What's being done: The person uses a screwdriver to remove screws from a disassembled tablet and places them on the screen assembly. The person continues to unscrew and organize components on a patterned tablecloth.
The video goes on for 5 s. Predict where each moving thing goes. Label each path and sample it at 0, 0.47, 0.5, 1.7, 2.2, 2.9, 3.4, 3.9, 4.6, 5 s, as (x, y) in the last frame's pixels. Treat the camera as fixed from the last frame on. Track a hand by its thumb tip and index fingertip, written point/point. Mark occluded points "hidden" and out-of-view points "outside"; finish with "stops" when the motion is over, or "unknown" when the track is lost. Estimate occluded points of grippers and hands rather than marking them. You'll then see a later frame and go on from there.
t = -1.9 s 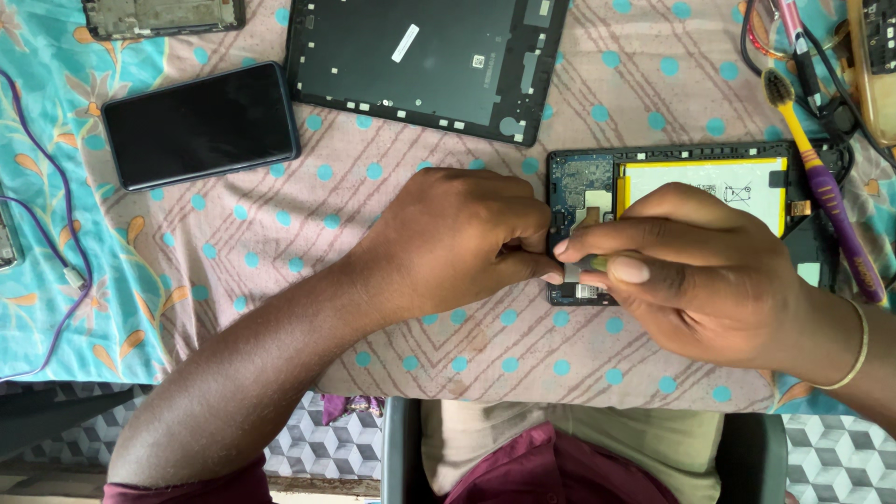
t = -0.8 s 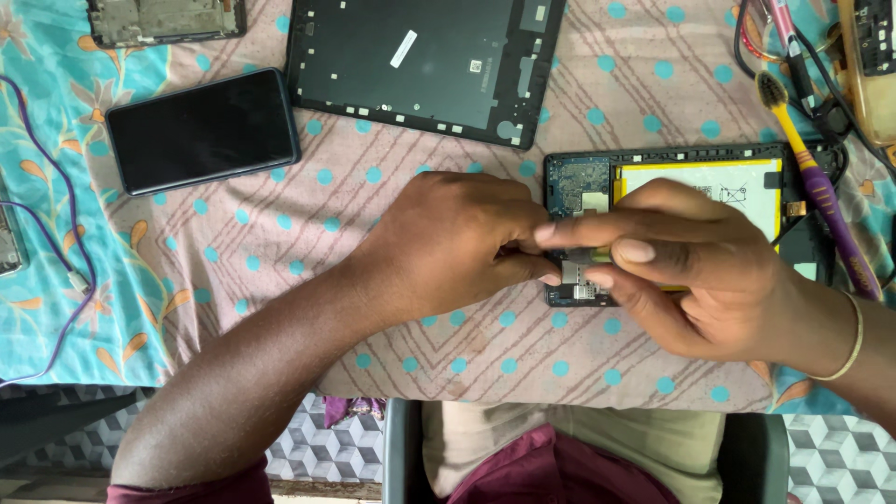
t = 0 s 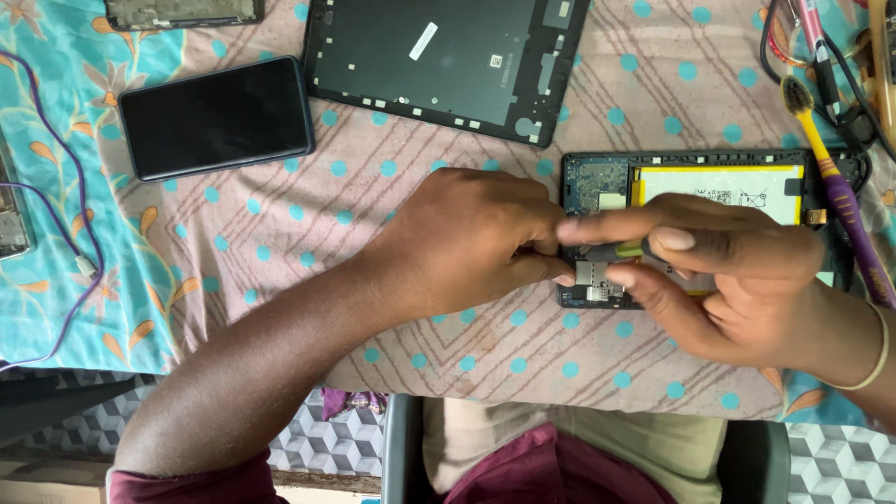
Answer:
black and green precision screwdriver: (627, 249) (626, 260) (627, 262) (630, 260) (645, 253) (636, 268) (644, 252) (631, 254) (629, 259) (622, 263)
right hand: (621, 280)/(659, 224) (610, 285)/(642, 241) (608, 286)/(640, 244) (607, 280)/(636, 239) (602, 277)/(667, 218) (610, 283)/(647, 244) (612, 275)/(681, 222) (609, 280)/(666, 231) (594, 280)/(651, 252) (599, 275)/(623, 251)

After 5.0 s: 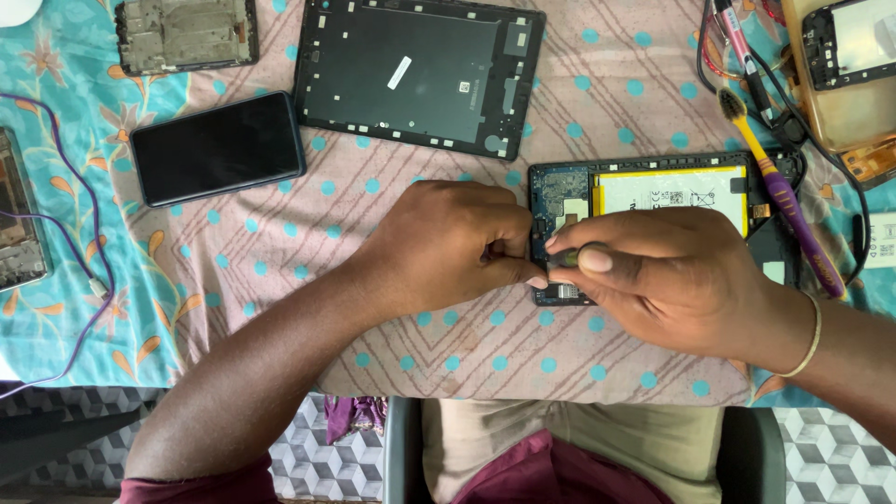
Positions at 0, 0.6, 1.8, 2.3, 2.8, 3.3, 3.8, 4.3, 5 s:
black and green precision screwdriver: (574, 258) (569, 258) (571, 252) (600, 266) (696, 166) (627, 102) (355, 25) (390, 44) (393, 39)
right hand: (564, 275)/(561, 241) (556, 283)/(557, 256) (561, 283)/(558, 246) (587, 269)/(629, 263) (681, 181)/(804, 111) (613, 125)/(640, 87) (363, 44)/outside (389, 56)/outside (392, 48)/outside

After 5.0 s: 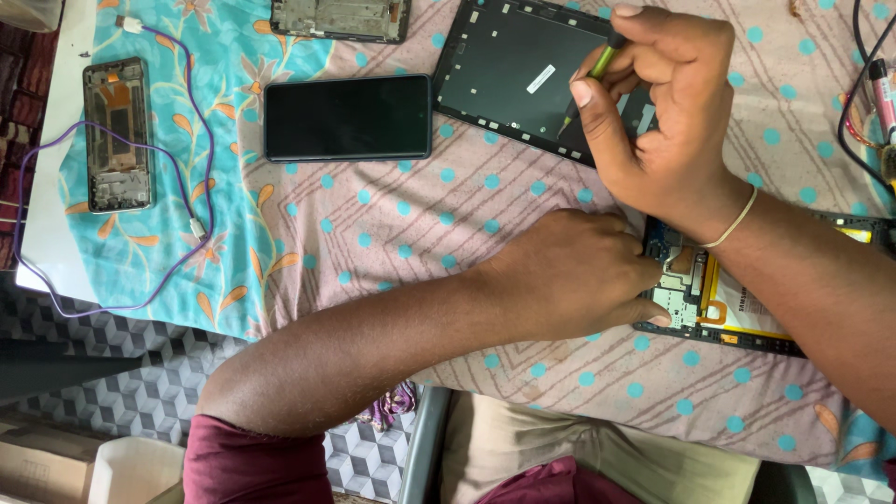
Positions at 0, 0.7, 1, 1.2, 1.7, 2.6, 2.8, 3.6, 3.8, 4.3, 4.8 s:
black and green precision screwdriver: (594, 74) (776, 24) (762, 71) (707, 36) (688, 32) (664, 54) (666, 57) (677, 36) (688, 34) (707, 24) (706, 25)
left hand: (654, 326)/(620, 290) (657, 320)/(627, 288) (657, 319)/(610, 293) (660, 324)/(617, 294) (661, 319)/(613, 288) (657, 324)/(622, 292) (660, 320)/(619, 290) (575, 117)/(570, 106) (564, 112)/(562, 105) (543, 122)/(546, 108) (552, 128)/(541, 123)
right hand: (582, 82)/(637, 31) outside (776, 58)/(857, 2) (720, 23)/outside (697, 27)/outside (680, 54)/outside (679, 55)/outside (683, 36)/outside (699, 27)/outside (716, 23)/outside (710, 22)/outside

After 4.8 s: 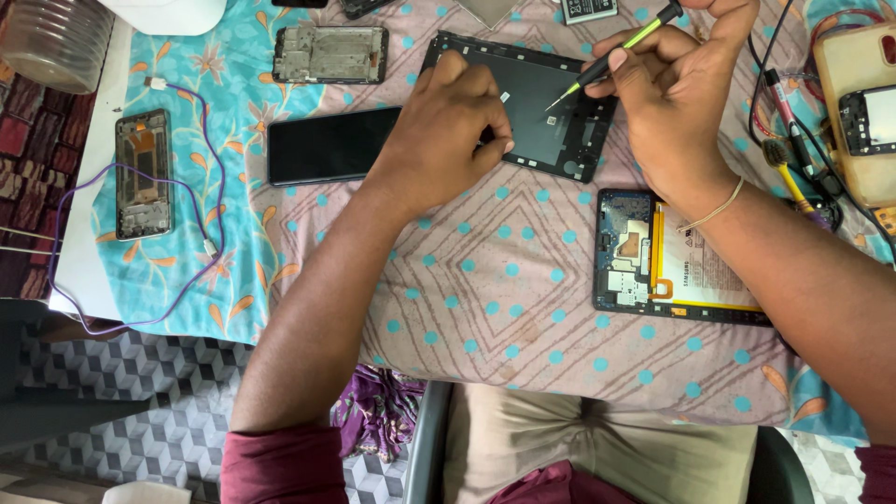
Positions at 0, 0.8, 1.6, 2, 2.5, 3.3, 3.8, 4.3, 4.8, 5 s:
black and green precision screwdriver: (615, 57) (616, 58) (569, 104) (571, 99) (642, 45) (712, 162) (694, 171) (681, 171) stops
left hand: (507, 145)/(496, 141) (523, 157)/(511, 150) (493, 99)/(483, 101) (491, 94)/(479, 99) (499, 103)/(490, 109) (612, 294)/(582, 252) (614, 292)/(570, 265) stops
right hand: (619, 55)/(685, 11) (624, 57)/(696, 1) (564, 117)/(609, 73) (566, 113)/(614, 71) (648, 39)/outside (724, 163)/(753, 112) (700, 180)/(738, 121) (687, 177)/(727, 127) stops

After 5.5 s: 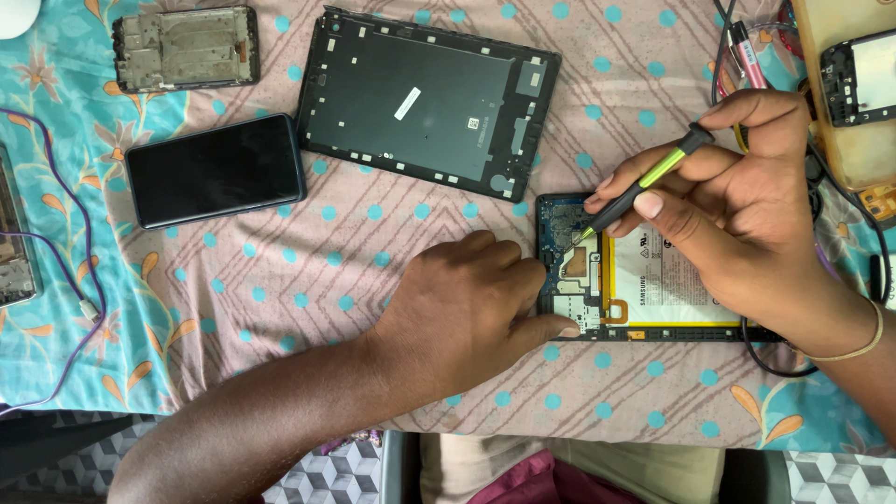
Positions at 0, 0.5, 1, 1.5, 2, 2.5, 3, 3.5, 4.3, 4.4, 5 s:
black and green precision screwdriver: (637, 186) (638, 192) (638, 191) (641, 188) (641, 190) (644, 188) (648, 202) (642, 204) (567, 266) (553, 268) (574, 248)
left hand: (563, 336)/(512, 304) (566, 337)/(512, 306) (564, 337)/(514, 305) (560, 336)/(511, 310) (519, 303)/(539, 269) (512, 293)/(541, 269) (510, 292)/(539, 265) (519, 295)/(533, 266) (527, 269)/(524, 245) (528, 251)/(529, 225) (564, 270)/(551, 240)
right hand: (647, 194)/(698, 130) (647, 197)/(701, 133) (648, 199)/(705, 130) (653, 196)/(706, 131) (653, 196)/(708, 130) (657, 196)/(711, 132) (654, 212)/(722, 155) (648, 216)/(715, 159) (584, 281)/(567, 261) (574, 283)/(542, 275) (570, 260)/(603, 229)

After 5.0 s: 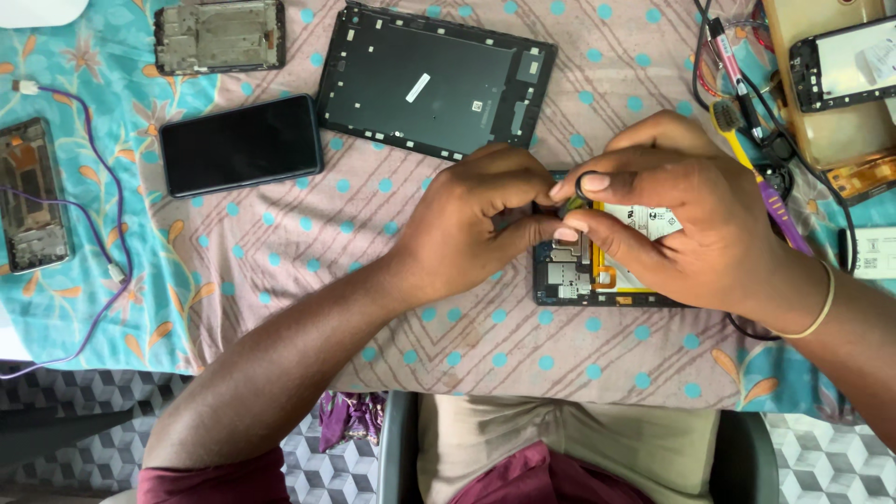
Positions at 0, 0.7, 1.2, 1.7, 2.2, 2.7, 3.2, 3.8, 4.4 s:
left hand: (568, 235)/(556, 207) (564, 224)/(561, 200) (576, 232)/(574, 206) (574, 226)/(568, 202) (573, 226)/(566, 197) (573, 239)/(564, 212) stops
right hand: (573, 220)/(600, 176) (585, 228)/(613, 185) (585, 231)/(605, 181) (587, 231)/(603, 177) (565, 232)/(593, 169) (580, 218)/(600, 172) (574, 223)/(603, 170) (572, 235)/(614, 183) (585, 223)/(600, 175)

